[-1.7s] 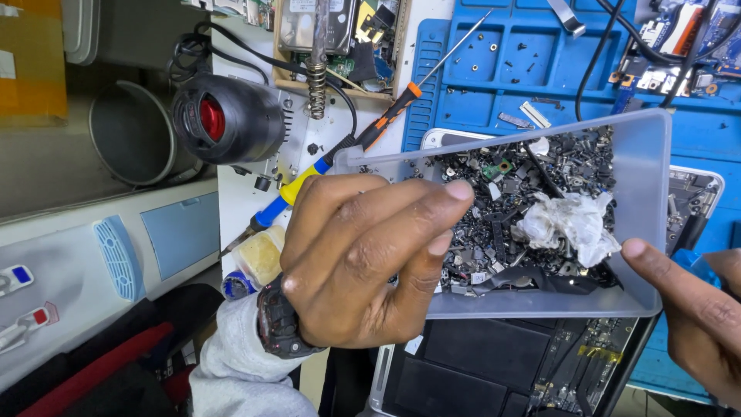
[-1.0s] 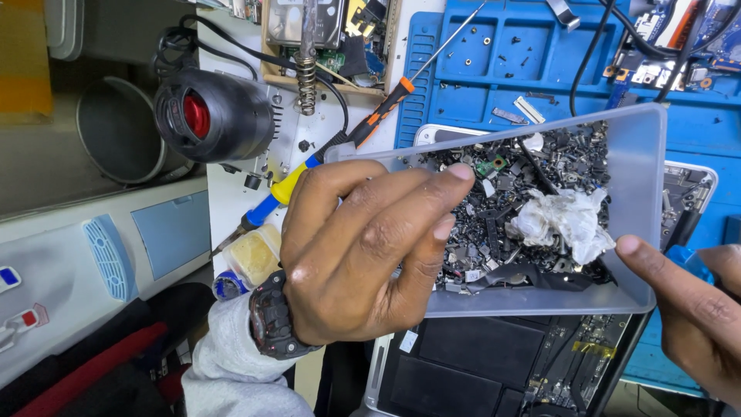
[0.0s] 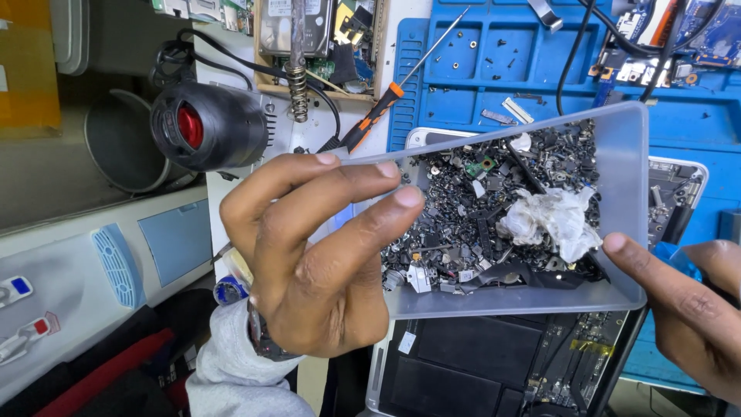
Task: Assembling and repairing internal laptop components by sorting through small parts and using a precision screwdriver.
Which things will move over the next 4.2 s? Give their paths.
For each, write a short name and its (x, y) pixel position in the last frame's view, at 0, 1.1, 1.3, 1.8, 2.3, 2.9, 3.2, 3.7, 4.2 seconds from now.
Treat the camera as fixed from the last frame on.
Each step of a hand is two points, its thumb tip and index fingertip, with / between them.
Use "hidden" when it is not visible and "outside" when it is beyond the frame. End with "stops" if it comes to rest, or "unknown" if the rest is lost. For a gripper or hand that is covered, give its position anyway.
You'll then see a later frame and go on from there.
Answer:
clear plastic bin of screws and small parts: (489, 214) (489, 216) (489, 216) (479, 206) (488, 211) (501, 207) (502, 209) (503, 208) (509, 208)
blue-handled precision screwdriver: (674, 258) (674, 261) (674, 261) (665, 250) (678, 252) (696, 248) (696, 250) (698, 249) hidden
left hand: (380, 227)/(405, 197) (392, 227)/(414, 195) (396, 227)/(418, 194) (443, 293)/(484, 254) (390, 256)/(427, 217) (391, 229)/(428, 217) (396, 241)/(434, 218) (397, 240)/(432, 224) (398, 231)/(432, 224)
right hand: (655, 301)/(608, 243) (654, 307)/(608, 250) (656, 304)/(608, 251) (659, 281)/(607, 237) (661, 291)/(615, 232) (651, 334)/(607, 265) (629, 249)/(640, 201) (636, 258)/(632, 200) (634, 242)/(640, 207)

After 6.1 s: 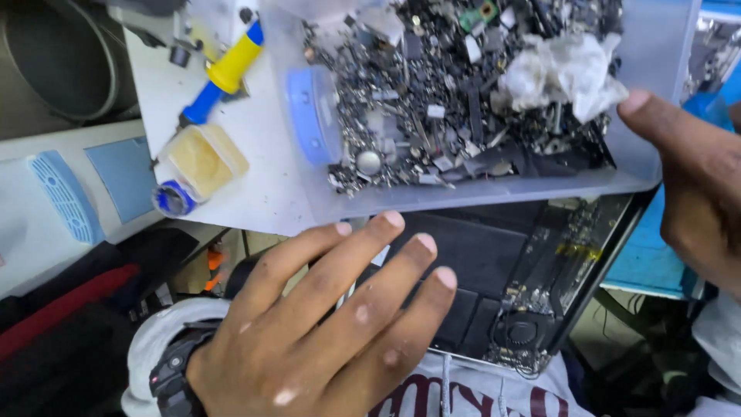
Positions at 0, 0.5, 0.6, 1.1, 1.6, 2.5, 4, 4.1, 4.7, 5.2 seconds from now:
clear plastic bin of screws and small parts: hidden hidden hidden (457, 79) (468, 38) outside outside stops
blue-handled precision screwdriver: hidden hidden hidden hidden (550, 272) outside (631, 322) (627, 345) hidden outside
left hand: (441, 312)/(452, 279) (443, 352)/(455, 330) (444, 351)/(452, 330) (443, 357)/(445, 350) (414, 370)/(438, 358) (406, 369)/(416, 348) (454, 379)/(464, 352) (467, 390)/(479, 361) outside outside

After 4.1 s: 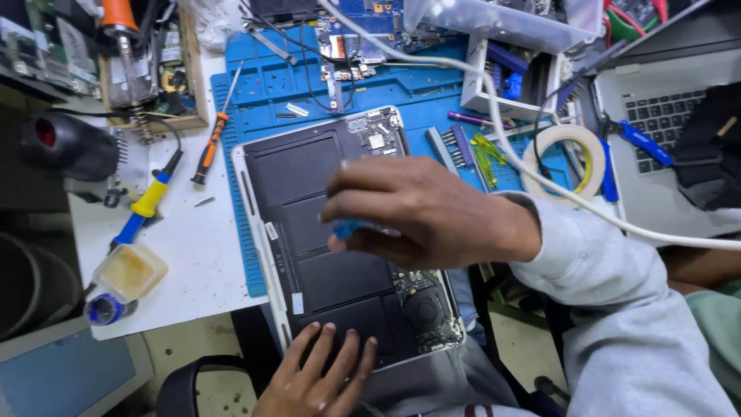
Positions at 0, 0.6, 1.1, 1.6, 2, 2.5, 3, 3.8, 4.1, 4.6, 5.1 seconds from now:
blue-handled precision screwdriver: (350, 228) (437, 35) (421, 65) (424, 79) (423, 88) (425, 97) (421, 96) (412, 89) (410, 89) (413, 86) (421, 85)
tiny black screw: hidden hidden hidden hidden hidden hidden hidden hidden (286, 70) (272, 41) (287, 51)
left hand: (369, 370)/(373, 346) (275, 78)/(271, 77) (253, 79)/(268, 82) (248, 78)/(267, 78) (254, 49)/(259, 49) (245, 73)/(263, 59) (264, 79)/(269, 74) (276, 73)/(271, 76) (277, 72)/(271, 79) (262, 47)/(263, 45) (292, 56)/(279, 43)
right hand: (333, 243)/(329, 221) (414, 31)/(401, 53) (390, 69)/(390, 80) (391, 84)/(392, 94) (389, 93)/(393, 101) (394, 103)/(394, 106) (388, 105)/(384, 105) (376, 95)/(379, 100) (374, 94)/(379, 101) (383, 99)/(378, 94) (393, 95)/(392, 98)

